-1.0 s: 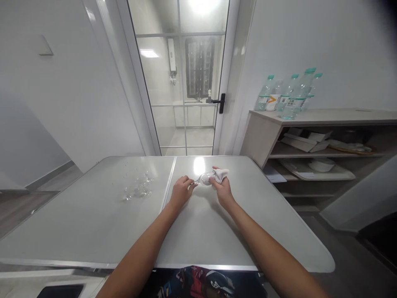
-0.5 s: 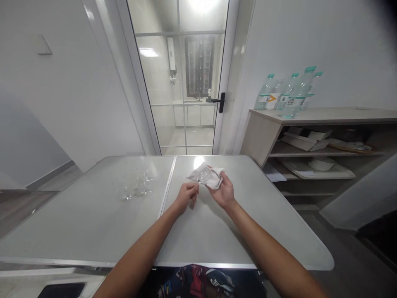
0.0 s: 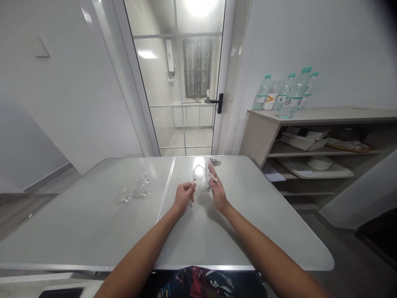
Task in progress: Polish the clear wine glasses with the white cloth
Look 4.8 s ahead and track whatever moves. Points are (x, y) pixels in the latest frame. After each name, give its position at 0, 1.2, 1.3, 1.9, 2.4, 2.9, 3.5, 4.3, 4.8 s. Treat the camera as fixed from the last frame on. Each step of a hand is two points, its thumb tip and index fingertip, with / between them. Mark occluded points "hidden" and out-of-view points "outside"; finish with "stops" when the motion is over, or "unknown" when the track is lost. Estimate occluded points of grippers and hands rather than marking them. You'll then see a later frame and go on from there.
white cloth: (210, 174) (208, 185) (207, 187) (208, 192) (212, 193) (211, 176) (223, 171) (209, 184) (208, 184)
clear wine glass: (198, 175) (204, 189) (204, 191) (202, 193) (205, 187) (196, 176) (196, 173) (204, 184) (204, 185)
left hand: (196, 183)/(193, 193) (199, 194)/(191, 199) (198, 195)/(191, 200) (199, 196)/(193, 201) (197, 191)/(192, 194) (192, 183)/(188, 191) (194, 183)/(190, 192) (204, 195)/(200, 201) (198, 191)/(200, 186)
right hand: (211, 178)/(207, 167) (209, 188)/(203, 179) (206, 191)/(203, 185) (208, 193)/(204, 192) (205, 186)/(207, 191) (209, 179)/(208, 174) (222, 170)/(220, 168) (204, 182)/(206, 179) (204, 181)/(204, 182)

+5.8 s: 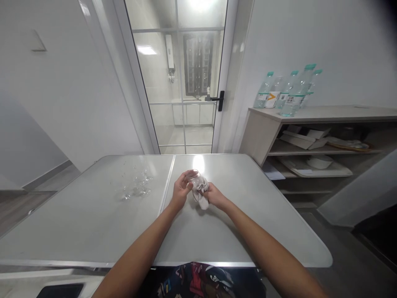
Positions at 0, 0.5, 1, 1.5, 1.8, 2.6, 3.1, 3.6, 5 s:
white cloth: (201, 191) (209, 185) (209, 184) (203, 187) (197, 199) (205, 189) (218, 181) (211, 185) (203, 196)
clear wine glass: (196, 183) (194, 180) (200, 187) (190, 177) (188, 178) (204, 174) (226, 169) stops
clear wine glass: (140, 184) (140, 184) (140, 184) (140, 184) (140, 184) (140, 184) (140, 184) (141, 182) (195, 181)
left hand: (194, 183)/(193, 172) (193, 184)/(187, 171) (204, 195)/(201, 180) (191, 180)/(184, 170) (191, 179)/(184, 170) (181, 174)/(180, 173) (168, 174)/(164, 166) (156, 176)/(151, 170) (196, 181)/(195, 176)
right hand: (198, 193)/(198, 193) (206, 177)/(204, 178) (203, 186)/(203, 184) (208, 194)/(199, 183) (207, 204)/(191, 193) (212, 196)/(204, 185) (222, 188)/(221, 184) (216, 191)/(214, 187) (194, 190)/(194, 188)

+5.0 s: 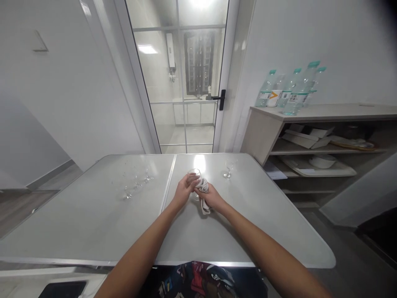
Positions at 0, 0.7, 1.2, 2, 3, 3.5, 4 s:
white cloth: (203, 195) (209, 185) (208, 189) (207, 181) (206, 179) (205, 181) (200, 183)
left hand: (196, 180)/(196, 175) (193, 181)/(188, 169) (195, 182)/(189, 170) (196, 184)/(192, 170) (196, 184)/(192, 181) (188, 178)/(185, 178) (180, 175)/(181, 179)
right hand: (195, 190)/(195, 187) (213, 173)/(207, 176) (212, 174)/(206, 175) (215, 173)/(214, 175) (210, 175)/(211, 166) (204, 184)/(210, 162) (200, 192)/(198, 173)

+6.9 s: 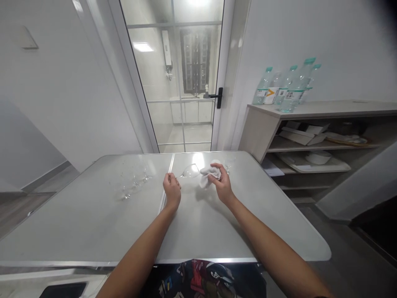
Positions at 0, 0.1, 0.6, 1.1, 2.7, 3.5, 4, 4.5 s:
white cloth: (209, 175) (207, 175) (203, 178) (204, 185) (205, 193) (207, 212) (205, 199) (202, 190)
clear wine glass: (189, 172) (188, 171) (198, 183) (201, 187) (204, 179) (200, 196) (191, 179) (185, 179)
left hand: (175, 173)/(173, 180) (176, 173)/(174, 180) (194, 189)/(189, 189) (196, 186)/(190, 189) (196, 180)/(194, 174) (199, 192)/(203, 181) (195, 182)/(185, 171) (187, 180)/(177, 171)
right hand: (210, 176)/(211, 167) (213, 175)/(211, 166) (204, 189)/(206, 164) (200, 198)/(202, 175) (195, 186)/(197, 187) (194, 209)/(199, 211) unknown

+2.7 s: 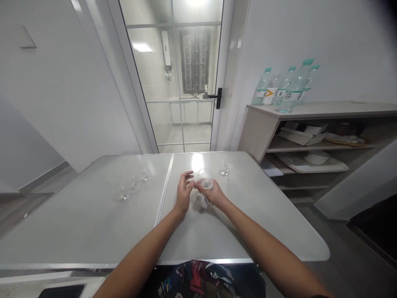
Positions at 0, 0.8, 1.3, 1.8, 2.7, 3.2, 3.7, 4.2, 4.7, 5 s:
white cloth: (204, 193) (207, 212) (204, 200) (201, 190) (203, 190) (203, 188) (195, 194) (213, 185) (218, 190) (207, 189)
clear wine glass: (203, 180) (199, 196) (191, 179) (184, 180) (197, 193) (187, 180) (189, 180) (217, 173) (231, 176) (231, 176)
left hand: (196, 181)/(193, 174) (198, 192)/(202, 182) (194, 183)/(184, 171) (186, 181)/(176, 171) (206, 199)/(201, 182) (194, 181)/(185, 172) (196, 181)/(187, 172) (193, 179)/(185, 172) (192, 179)/(187, 175) (190, 178)/(186, 175)
right hand: (195, 187)/(196, 188) (193, 209)/(198, 211) unknown

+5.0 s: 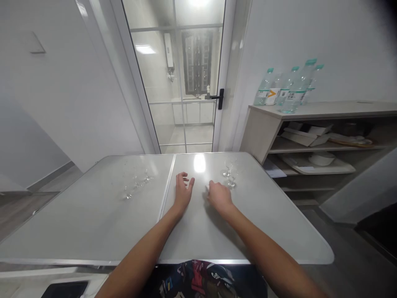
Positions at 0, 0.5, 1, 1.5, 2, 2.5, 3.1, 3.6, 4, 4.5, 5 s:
white cloth: (208, 190) (199, 194) (198, 195) (197, 186) (201, 193) (203, 184) (199, 193) (198, 181) (198, 187) (203, 182) (201, 186)
clear wine glass: (145, 172) (145, 172) (146, 171) (180, 178) (194, 178) (190, 181) (186, 183) (194, 183) (195, 186) (196, 179) (194, 181)
left hand: (192, 178)/(187, 176) (157, 171)/(144, 165) (154, 171)/(149, 168) (183, 178)/(179, 180) (194, 181)/(197, 179) (196, 183)/(192, 184) (182, 174)/(179, 176) (196, 188)/(191, 188) (191, 190)/(191, 185) (194, 183)/(187, 179) (184, 176)/(181, 180)
right hand: (212, 195)/(211, 189) (204, 199)/(202, 196) (204, 199)/(201, 197) (196, 193)/(194, 177) (192, 189)/(192, 185) (202, 180)/(204, 168) (204, 179)/(206, 181) (209, 177)/(209, 169) (203, 191)/(201, 169) (205, 177)/(206, 166) (202, 180)/(203, 168)

